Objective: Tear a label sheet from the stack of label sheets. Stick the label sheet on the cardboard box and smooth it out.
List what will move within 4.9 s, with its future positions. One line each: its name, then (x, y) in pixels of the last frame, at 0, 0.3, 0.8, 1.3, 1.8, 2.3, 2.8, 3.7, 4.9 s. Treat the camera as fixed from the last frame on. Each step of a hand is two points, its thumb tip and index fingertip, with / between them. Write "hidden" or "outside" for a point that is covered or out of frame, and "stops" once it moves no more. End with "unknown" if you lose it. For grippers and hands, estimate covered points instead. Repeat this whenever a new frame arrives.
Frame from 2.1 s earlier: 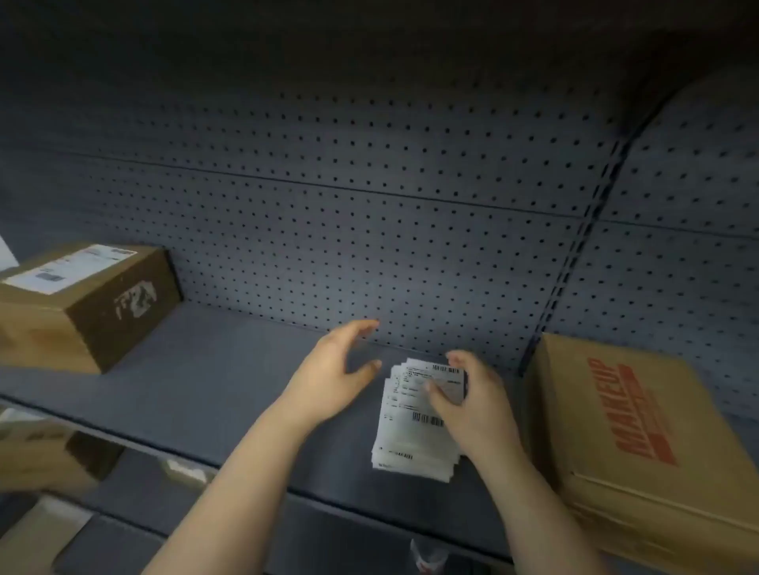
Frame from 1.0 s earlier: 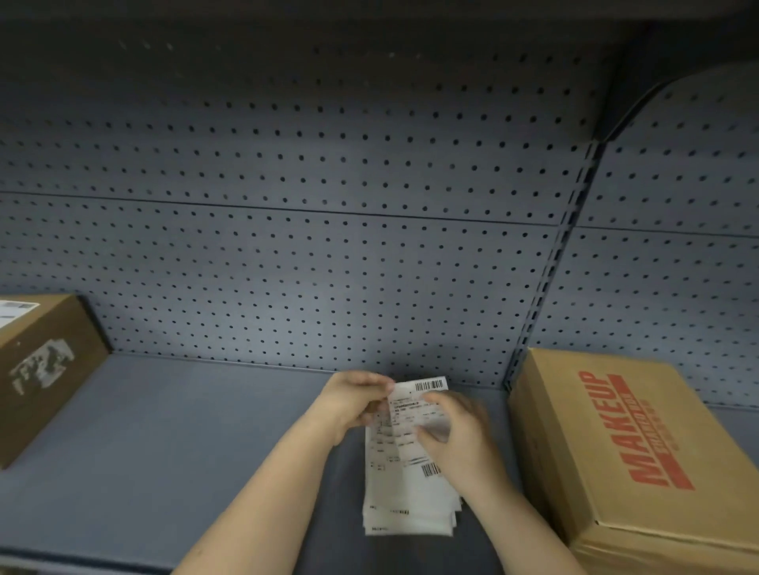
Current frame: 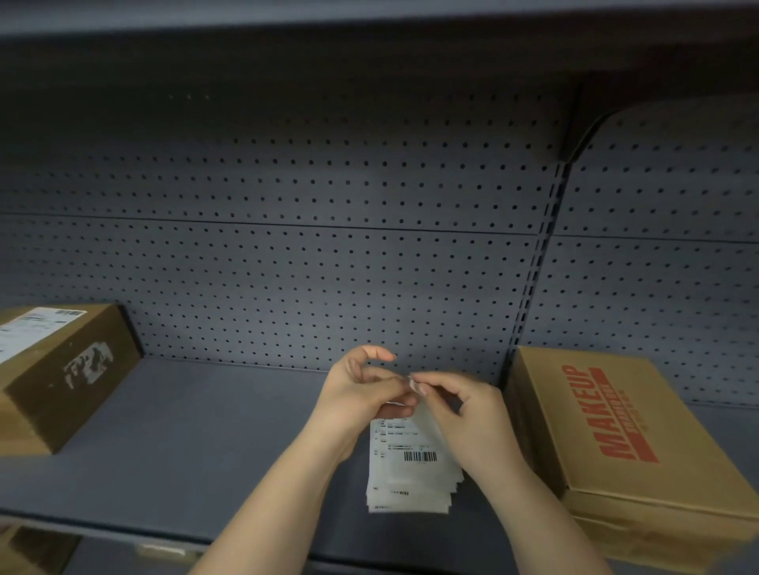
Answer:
white printed shipping label: (432, 436) (431, 457) (448, 480) (454, 479) (470, 390) (502, 373) (522, 363) (516, 348) (632, 364)
translucent label backing paper: hidden (431, 457) (448, 482) (455, 482) (441, 415) (438, 388) (431, 396) hidden (414, 447)
left hand: (408, 390)/(395, 360) (404, 391)/(382, 363) (423, 394)/(392, 372) (434, 393)/(398, 374) (397, 397)/(384, 382) (385, 400)/(370, 384) (372, 413)/(372, 404) (467, 388)/(469, 340) (621, 361)/(625, 338)
right hand: (419, 392)/(407, 376) (415, 395)/(411, 383) (430, 394)/(424, 388) (444, 390)/(435, 389) (503, 364)/(500, 377) (558, 357)/(547, 360) (599, 348)/(590, 350) (561, 316)/(550, 315) (673, 342)/(681, 327)

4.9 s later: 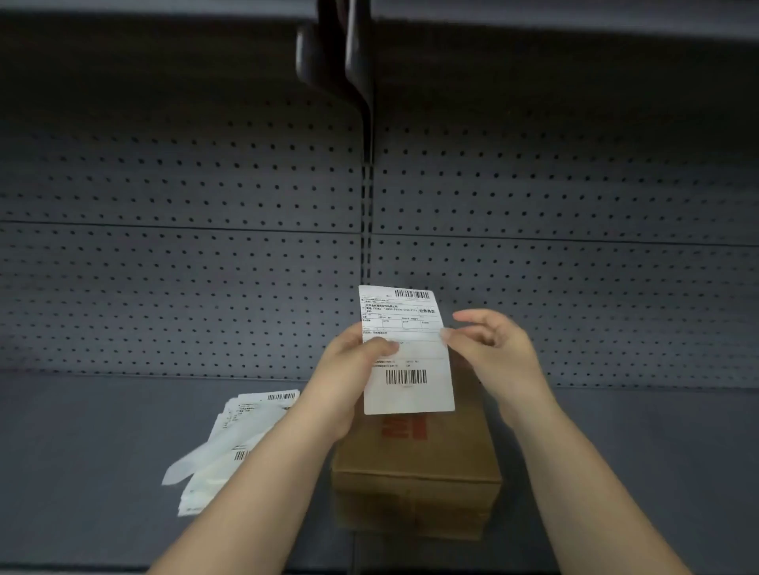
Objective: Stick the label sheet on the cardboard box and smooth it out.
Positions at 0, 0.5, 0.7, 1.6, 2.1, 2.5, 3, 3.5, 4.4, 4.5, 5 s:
white printed shipping label: (406, 350) (414, 371) (414, 388) (416, 393) stops
left hand: (395, 347)/(402, 326) (395, 350)/(394, 348) (400, 370)/(377, 331) (410, 378)/(387, 330) (398, 399)/(420, 398) (368, 399)/(383, 399) (400, 382)/(413, 381) (363, 380)/(375, 376) (370, 359)/(385, 355) (370, 362)/(384, 358) (377, 368)/(393, 359)
right hand: (441, 328)/(453, 315) (441, 351)/(442, 363) (437, 364)/(444, 375) (435, 381)/(452, 396) (421, 401)/(408, 399) (449, 410)/(443, 400) (412, 386)/(402, 373) (449, 390)/(441, 377) (439, 377)/(434, 360) stops

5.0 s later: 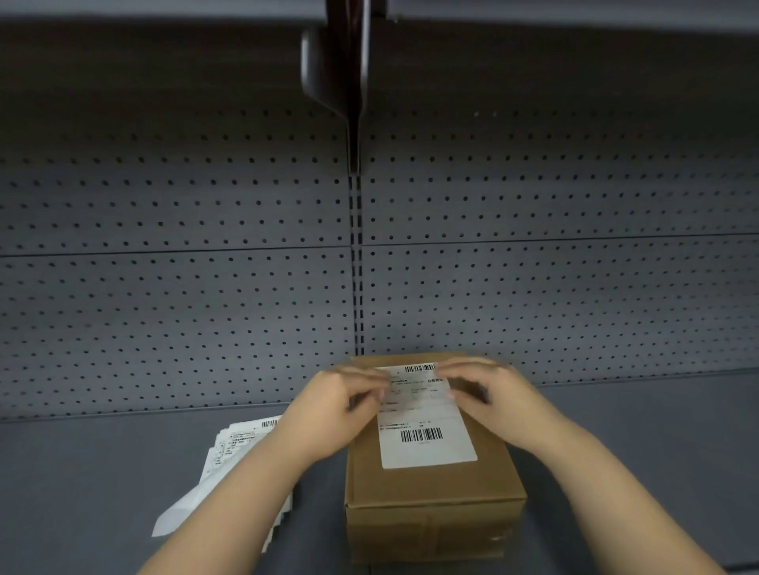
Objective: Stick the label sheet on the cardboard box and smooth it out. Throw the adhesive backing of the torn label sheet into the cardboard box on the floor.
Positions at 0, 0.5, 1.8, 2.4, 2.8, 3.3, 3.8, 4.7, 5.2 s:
translucent label backing paper: (202, 492) (202, 492) (202, 492) (202, 492) (202, 492) (202, 492) (206, 483) (256, 403) (631, 506)
left hand: (381, 388)/(395, 376) (379, 440)/(398, 437) (367, 475)/(386, 470) (363, 480)/(384, 466) (368, 464)/(387, 456) (196, 415)/(217, 400) (174, 450)/(194, 431) (209, 392)/(238, 382) (586, 469)/(615, 462)
right hand: (449, 392)/(433, 373) (450, 453)/(436, 433) (495, 479)/(474, 465) (494, 480)/(474, 464) (496, 471)/(482, 464) (309, 428)/(300, 415) (237, 451)/(209, 436) (265, 419)/(252, 394) (673, 570)/(689, 524)

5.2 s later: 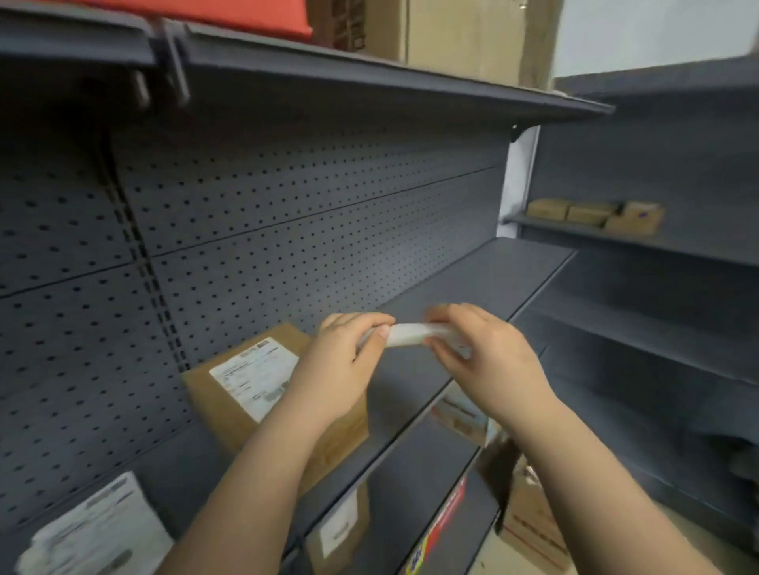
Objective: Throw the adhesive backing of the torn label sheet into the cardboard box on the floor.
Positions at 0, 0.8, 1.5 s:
translucent label backing paper: (409, 334) (625, 342) (612, 382)
left hand: (384, 323)/(395, 316) (607, 316)/(609, 310) (584, 346)/(590, 341)
right hand: (430, 345)/(428, 320) (664, 333)/(665, 318) (633, 364)/(637, 349)

